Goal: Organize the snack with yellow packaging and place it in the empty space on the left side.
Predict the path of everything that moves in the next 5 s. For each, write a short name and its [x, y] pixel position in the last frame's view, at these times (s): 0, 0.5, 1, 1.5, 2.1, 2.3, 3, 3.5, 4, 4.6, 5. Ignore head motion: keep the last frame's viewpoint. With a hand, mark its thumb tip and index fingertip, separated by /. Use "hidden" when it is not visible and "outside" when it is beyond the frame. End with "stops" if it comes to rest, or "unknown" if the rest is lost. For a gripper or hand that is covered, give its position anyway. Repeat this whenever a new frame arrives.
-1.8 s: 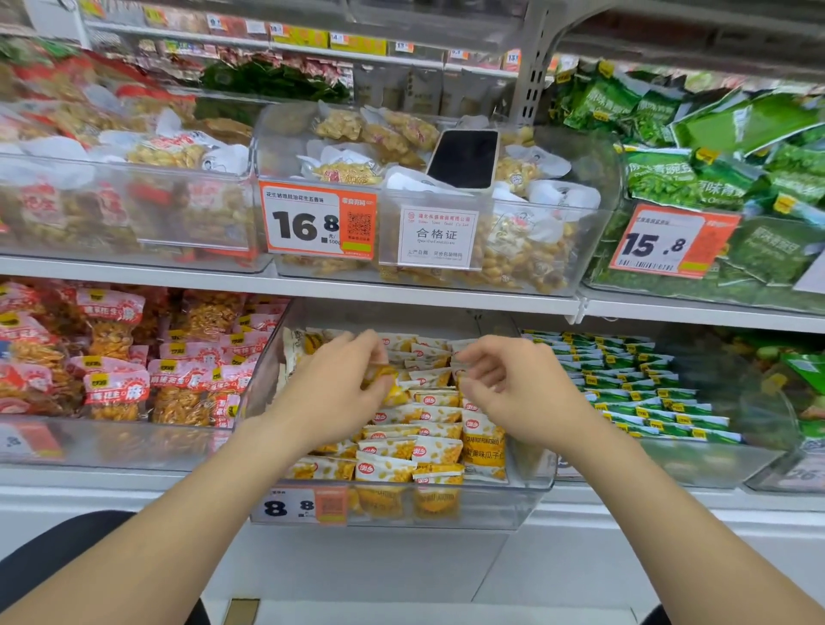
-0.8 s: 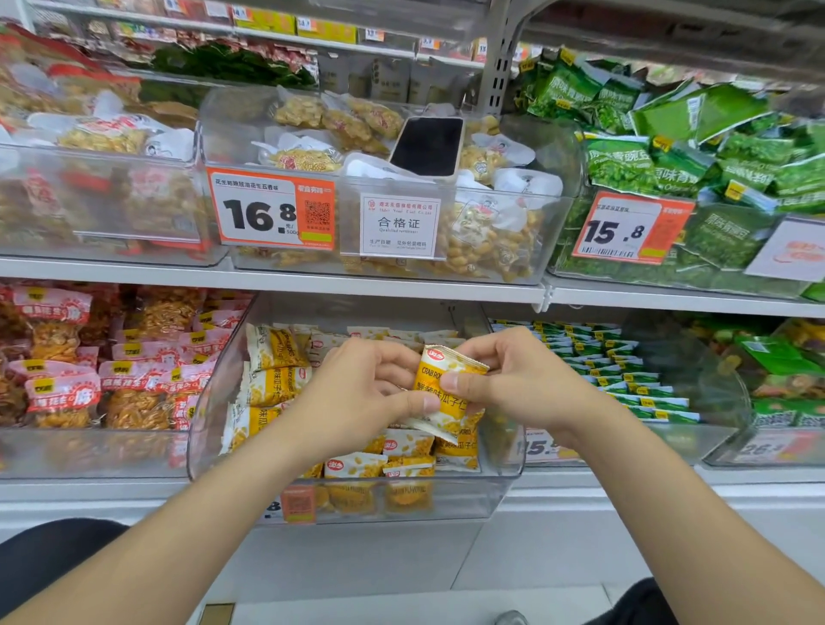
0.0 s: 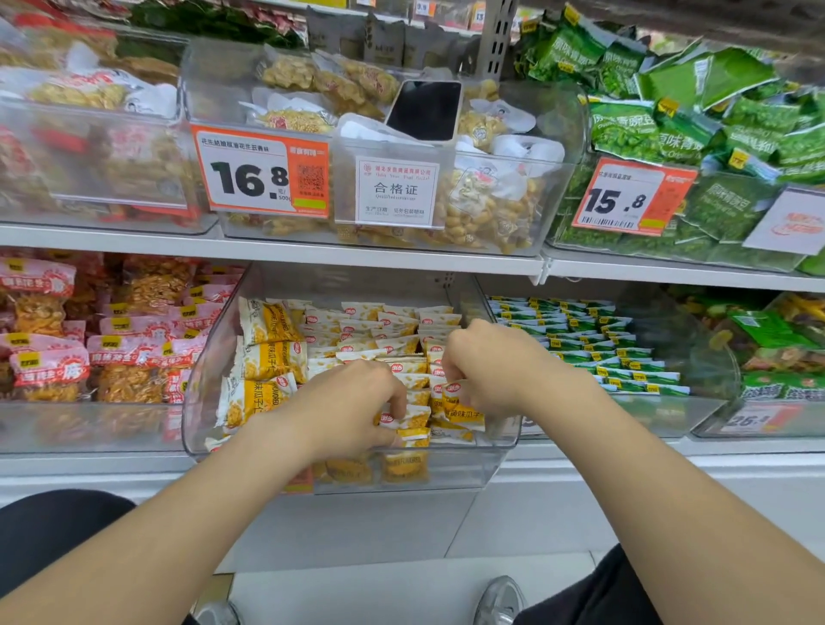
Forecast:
yellow and white snack packet: [250, 401] [250, 401] [289, 394] [347, 339] [435, 362] [451, 407] [454, 432] [453, 427] stops
yellow and white snack packet: [268, 322] [268, 322] [268, 322] [268, 322] [268, 322] [268, 322] [268, 322] [268, 322] [323, 334] [400, 351] [410, 332]
left hand: [405, 437]/[403, 413] [406, 407]/[399, 407] [272, 393]/[265, 379] [368, 370]/[355, 316] [425, 390]/[403, 360] [423, 440]/[402, 422] [400, 440]/[397, 424] [397, 402]/[392, 402] [272, 347]/[277, 314] [388, 318]/[401, 332] [401, 339]/[405, 323]
right hand: [466, 385]/[454, 376] [456, 403]/[444, 382] [402, 359]/[396, 363] [352, 338]/[360, 327] [436, 357]/[431, 349] [445, 404]/[447, 392] [470, 441]/[469, 418] [462, 428]/[447, 382] [426, 360]/[416, 363] [400, 361]/[401, 328] [420, 323]/[413, 322]

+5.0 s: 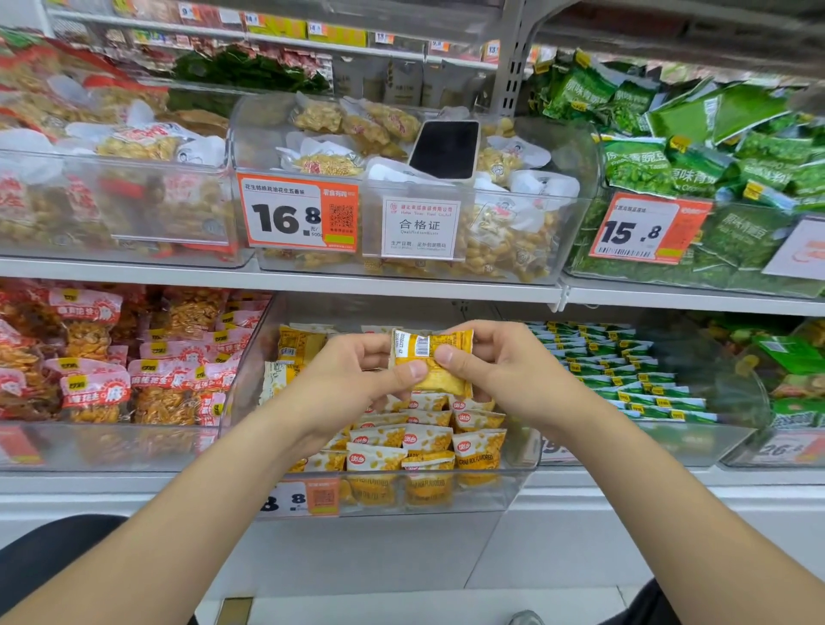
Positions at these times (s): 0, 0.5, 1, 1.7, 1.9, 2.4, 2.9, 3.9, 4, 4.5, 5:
yellow and white snack packet: [432, 360] [439, 379] [457, 379] [484, 403] [486, 445] [472, 450] [477, 442] [477, 442] [477, 442] hidden hidden
yellow and white snack packet: [280, 379] [280, 379] [280, 379] [280, 379] [280, 379] [280, 379] [332, 384] [448, 394] [459, 399] [449, 446] [433, 449]
left hand: [424, 366]/[427, 350] [434, 380]/[444, 369] [440, 377]/[453, 369] [428, 462]/[413, 452] [411, 461]/[407, 454] [419, 435]/[403, 442] [291, 391]/[303, 373] [438, 430]/[405, 427] [429, 443]/[402, 461] [412, 498]/[420, 493] [413, 442]/[422, 419]
right hand: [441, 350]/[435, 349] [459, 377]/[452, 379] [456, 369]/[452, 354] [495, 405]/[478, 388] [502, 445]/[508, 442] [486, 462]/[469, 438] [457, 373]/[445, 377] [456, 392]/[451, 386] [458, 398]/[460, 393] [448, 437]/[437, 415] [430, 453]/[423, 437]

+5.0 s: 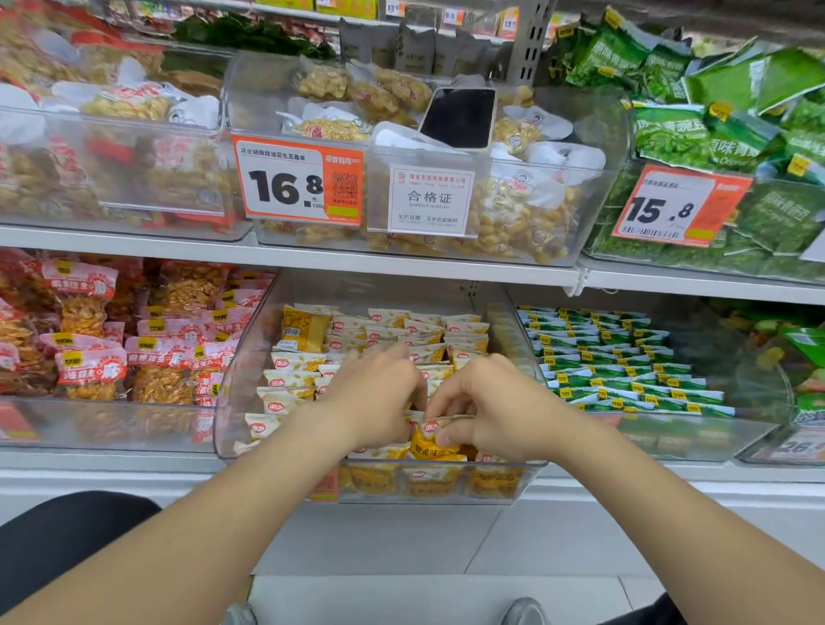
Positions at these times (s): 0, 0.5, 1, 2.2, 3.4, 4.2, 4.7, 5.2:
yellow and white snack packet: [438, 437] [423, 437] [423, 434] [421, 431] [421, 431] hidden hidden hidden
yellow and white snack packet: [304, 329] [304, 329] [304, 329] [375, 352] [425, 345] [403, 407] [381, 428] [382, 429]
left hand: [417, 428]/[427, 405] [407, 405]/[406, 396] [390, 387]/[387, 363] [369, 333]/[371, 344] [407, 368]/[392, 336] [359, 424]/[333, 444] [351, 430]/[313, 442] [365, 422]/[359, 402]
right hand: [435, 440]/[428, 423] [429, 449]/[413, 436] [427, 439]/[437, 427] [405, 389]/[386, 334] [423, 350]/[425, 342] [415, 403]/[417, 390] [389, 424]/[389, 412] [376, 439]/[372, 421]

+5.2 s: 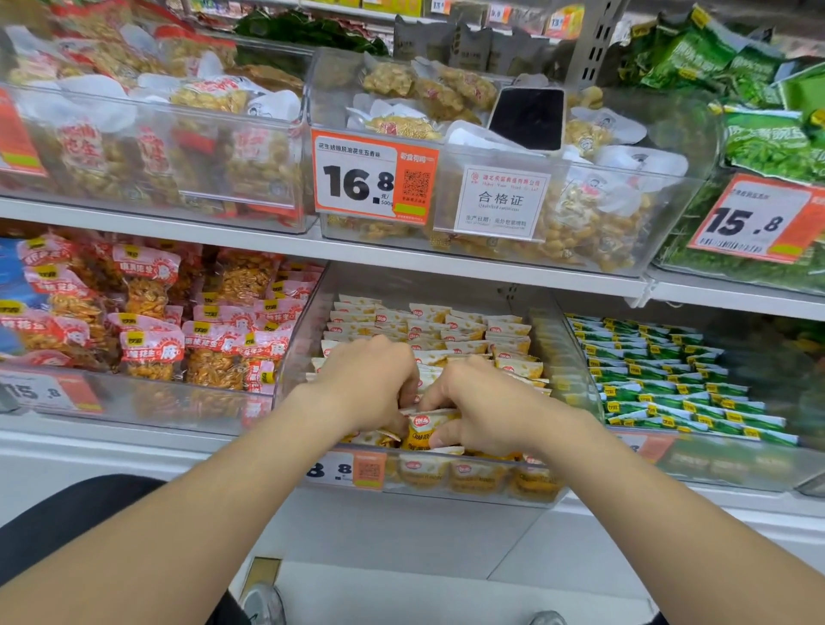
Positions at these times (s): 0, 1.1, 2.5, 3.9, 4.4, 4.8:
left hand: [410, 420]/[406, 400] [383, 428]/[364, 427] [446, 435]/[438, 419] [418, 350]/[391, 316] [425, 334]/[398, 304] [412, 324]/[397, 295]
right hand: [422, 439]/[417, 420] [433, 427]/[447, 431] [483, 459]/[469, 416] [440, 354]/[466, 322] [433, 338]/[451, 313] [440, 333]/[457, 303]

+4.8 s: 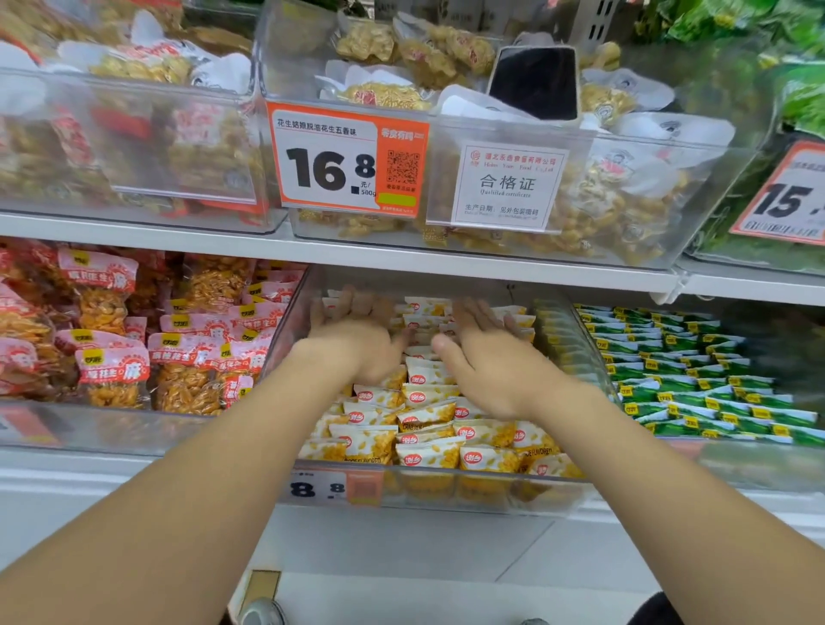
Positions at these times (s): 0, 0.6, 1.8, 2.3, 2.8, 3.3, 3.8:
left hand: [407, 326]/[389, 293] [430, 417]/[406, 384] [483, 450]/[471, 395] [497, 445]/[487, 378] [450, 389]/[437, 342] [498, 429]/[486, 392] [487, 426]/[485, 394]
right hand: [439, 336]/[456, 300] [425, 405]/[421, 378] [584, 366]/[609, 363] [589, 399]/[599, 392] [463, 370]/[501, 335] [526, 398]/[519, 386] [544, 409]/[522, 407]

